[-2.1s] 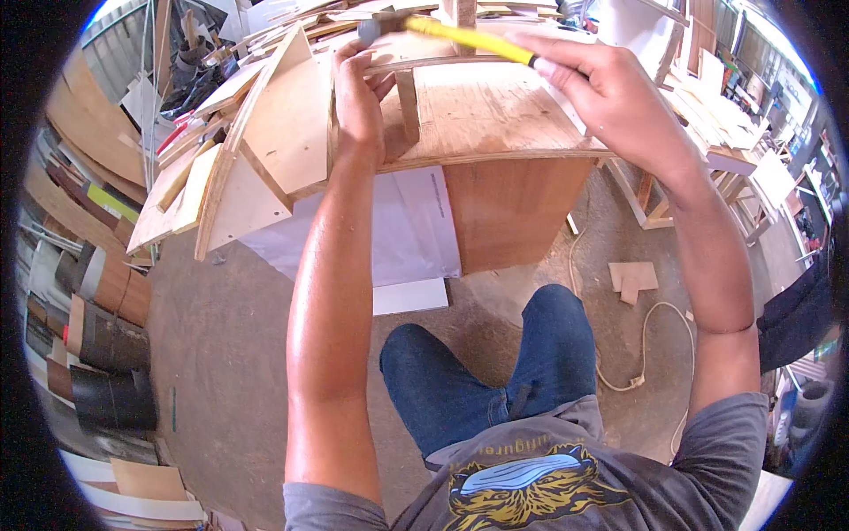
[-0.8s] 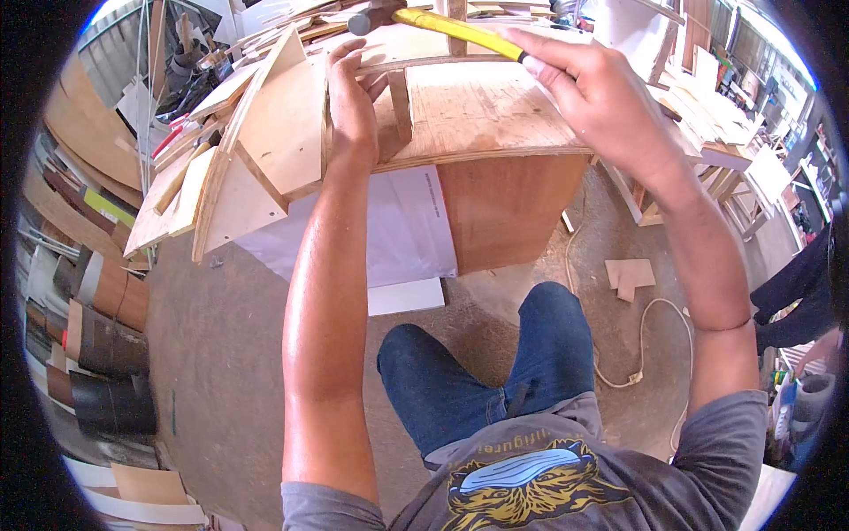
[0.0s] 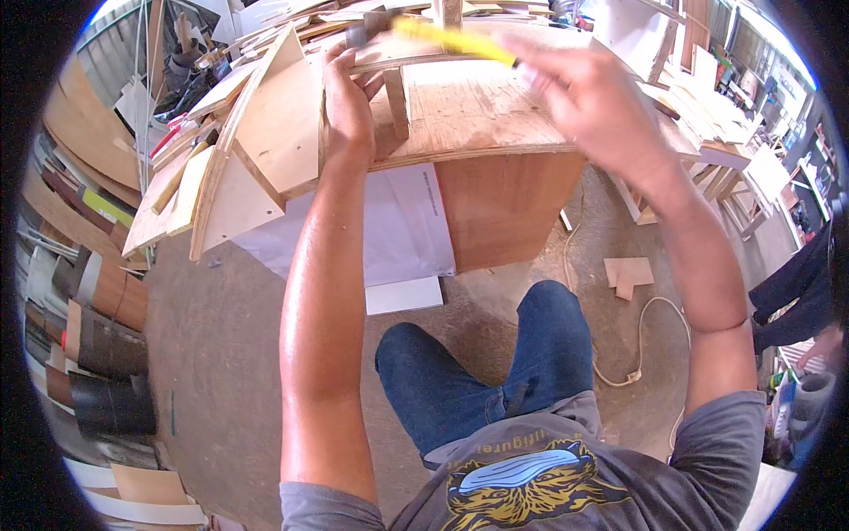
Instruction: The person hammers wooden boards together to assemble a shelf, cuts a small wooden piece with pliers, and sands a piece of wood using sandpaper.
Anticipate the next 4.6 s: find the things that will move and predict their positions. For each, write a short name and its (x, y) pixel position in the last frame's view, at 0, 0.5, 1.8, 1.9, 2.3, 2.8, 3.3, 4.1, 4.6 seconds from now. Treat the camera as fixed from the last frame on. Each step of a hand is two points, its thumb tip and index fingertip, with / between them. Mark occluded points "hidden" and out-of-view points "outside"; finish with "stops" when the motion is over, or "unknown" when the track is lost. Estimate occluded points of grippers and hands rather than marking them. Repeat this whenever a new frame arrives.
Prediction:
yellow and black ball-peen hammer: (471, 44) (516, 140) (530, 119) (530, 119) (530, 119) (530, 119) (530, 119) (550, 119) (675, 187)
tiered plywood shelf assembly: (431, 48) (464, 36) (496, 18) (495, 19) (504, 18) (516, 18) (529, 20) stops
left hand: (341, 53)/(352, 36) (342, 55)/(358, 37) (332, 48)/(370, 45) (333, 48)/(370, 46) (327, 58)/(329, 54) (336, 54)/(344, 51) (331, 65)/(308, 64) (566, 63)/(546, 52) (568, 56)/(541, 52)
right hand: (529, 71)/(501, 38) (580, 166)/(554, 132) (413, 99)/(395, 85) (413, 97)/(394, 80) (602, 114)/(604, 119) (583, 116)/(589, 124) (581, 120)/(584, 118) (598, 155)/(593, 137) (729, 247)/(725, 203)

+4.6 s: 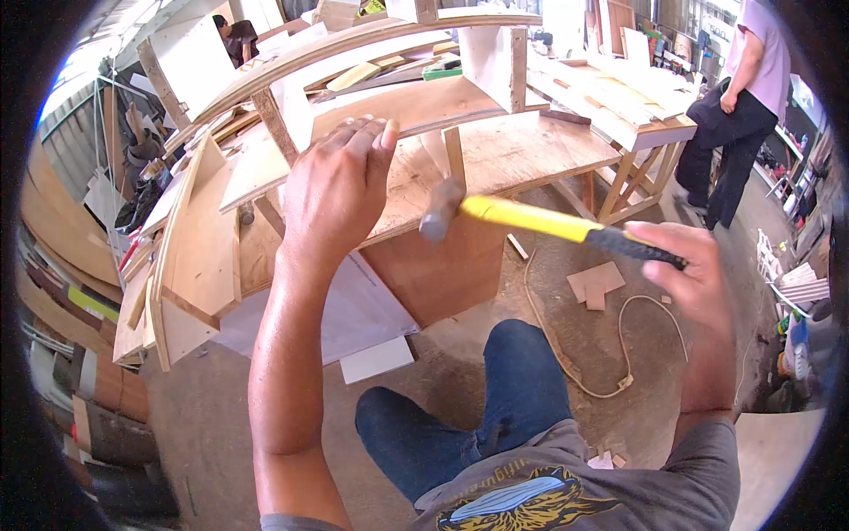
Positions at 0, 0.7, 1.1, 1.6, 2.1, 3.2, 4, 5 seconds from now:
yellow and black ball-peen hammer: (557, 226) (549, 118) (539, 136) (550, 106) (563, 103) (532, 110) (540, 108) (557, 143)
left hand: (392, 134)/(377, 134) (396, 142)/(380, 127) (391, 141)/(380, 127) (391, 141)/(377, 125) (393, 143)/(379, 126) (405, 149)/(376, 125) (410, 155)/(379, 128) (415, 161)/(378, 127)
right hand: (646, 268)/(628, 221) (636, 176)/(617, 137) (624, 189)/(605, 149) (643, 172)/(629, 125) (666, 161)/(637, 117) (580, 154)/(548, 96) (580, 157)/(549, 100) (591, 203)/(581, 148)

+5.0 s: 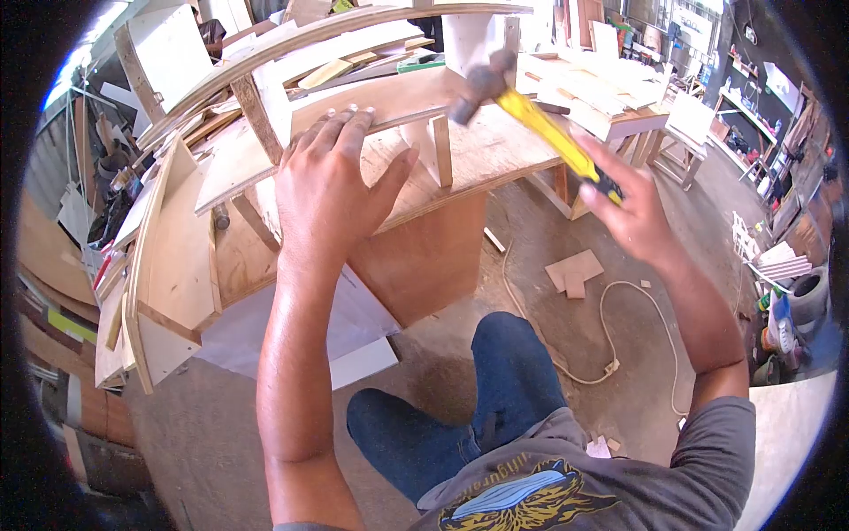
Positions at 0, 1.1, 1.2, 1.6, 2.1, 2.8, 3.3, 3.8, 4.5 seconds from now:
yellow and black ball-peen hammer: (547, 130) outside outside outside outside (473, 81) (454, 93) (418, 83) (432, 99)
left hand: (404, 151)/(363, 116) (467, 133)/(425, 85) (492, 113)/(448, 67) (635, 71)/(586, 54) (649, 59)/(615, 51) (535, 109)/(505, 108) (519, 106)/(496, 109) (466, 72)/(453, 76) (456, 53)/(454, 62)
right hand: (583, 189)/(572, 134) (521, 124)/(507, 110) (524, 108)/(510, 93) (593, 47)/(580, 38) (642, 40)/(625, 35) (497, 82)/(490, 90) (468, 105)/(466, 116) (425, 94)/(424, 100) (342, 90)/(327, 100)

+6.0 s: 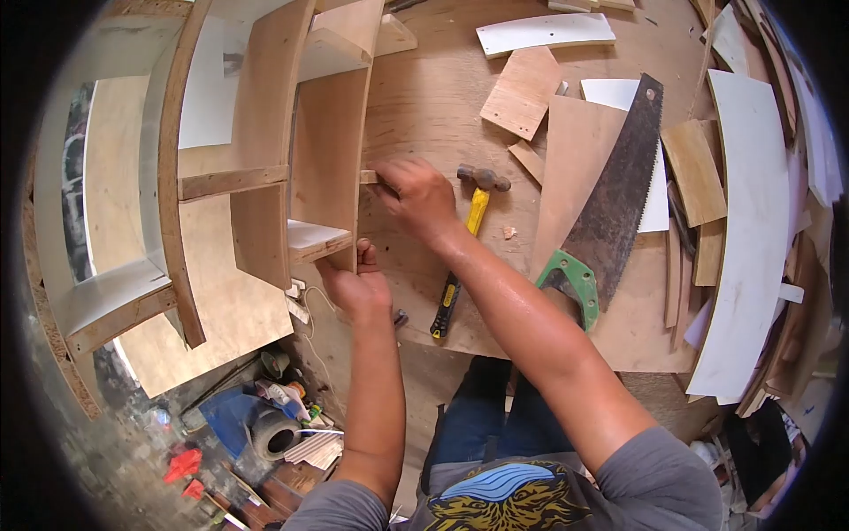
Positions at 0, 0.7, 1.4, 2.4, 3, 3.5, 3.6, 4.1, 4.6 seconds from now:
yellow and black ball-peen hammer: (466, 244) (466, 244) (466, 244) (466, 244) (466, 233) (489, 223) (492, 215) (473, 154) (422, 133)
tiered plywood shelf assembly: (219, 173) (216, 175) (182, 200) stops
small metal nail: hidden hidden (424, 183) (408, 207) (383, 198) (381, 187) (389, 193) (359, 175) (342, 175)
left hand: (312, 250)/(329, 235) (312, 249)/(330, 234) (333, 276)/(353, 259) (417, 213)/(405, 202) (387, 206)/(378, 206) (385, 194)/(380, 196) (390, 198)/(387, 201) (367, 178)/(361, 179) (348, 178)/(340, 181)
right hand: (375, 188)/(376, 168) (378, 187)/(374, 170) (432, 186)/(432, 179) (406, 191)/(407, 182) (459, 240)/(468, 216) (473, 207)/(463, 171) (476, 194)/(467, 156) (435, 141)/(424, 107) (424, 145)/(393, 118)

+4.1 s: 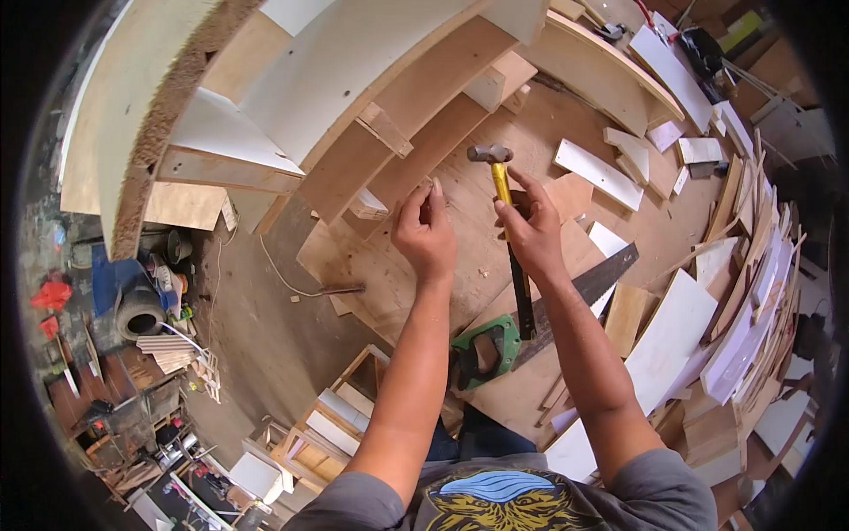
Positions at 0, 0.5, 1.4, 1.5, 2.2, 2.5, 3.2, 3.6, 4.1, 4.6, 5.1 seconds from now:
yellow and black ball-peen hammer: (509, 226) (489, 188) (478, 182) (473, 184) (465, 190) (466, 190) (479, 189) (473, 191) (474, 192) (468, 193) (465, 193)
small metal nail: (434, 183) (416, 169) (417, 172) (417, 173) (415, 183) (416, 182) hidden hidden hidden hidden hidden
left hand: (437, 189)/(434, 187) (419, 174)/(410, 171) (417, 177)/(415, 179) (418, 176)/(416, 178) (419, 179)/(412, 172) (419, 178)/(413, 171) (428, 183)/(401, 174) (438, 200)/(402, 181) (435, 187)/(412, 170) (435, 188)/(412, 166) (445, 195)/(413, 171)
right hand: (499, 204)/(506, 175) (490, 200)/(486, 169) (474, 191)/(470, 163) (467, 192)/(464, 155) (466, 198)/(442, 167) (467, 199)/(445, 167) (478, 197)/(472, 163) (475, 199)/(471, 169) (474, 201)/(471, 172) (468, 201)/(464, 172) (468, 201)/(464, 172)

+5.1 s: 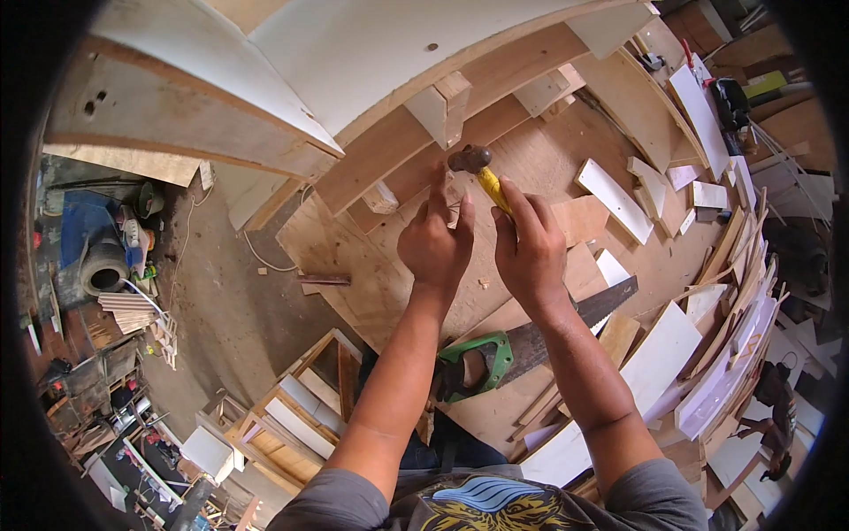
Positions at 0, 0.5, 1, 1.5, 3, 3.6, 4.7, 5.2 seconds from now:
yellow and black ball-peen hammer: (504, 204) (496, 202) (502, 202) (499, 202) (492, 204) (489, 205) stops
left hand: (468, 197)/(436, 163) (468, 200)/(436, 164) (467, 208)/(421, 168) (464, 214)/(416, 168) (458, 213)/(417, 170) stops
right hand: (498, 211)/(503, 180) (494, 208)/(495, 176) (495, 211)/(499, 175) (494, 208)/(497, 175) (483, 213)/(486, 173) (486, 212)/(486, 177) (482, 213)/(484, 176) (485, 214)/(480, 182)

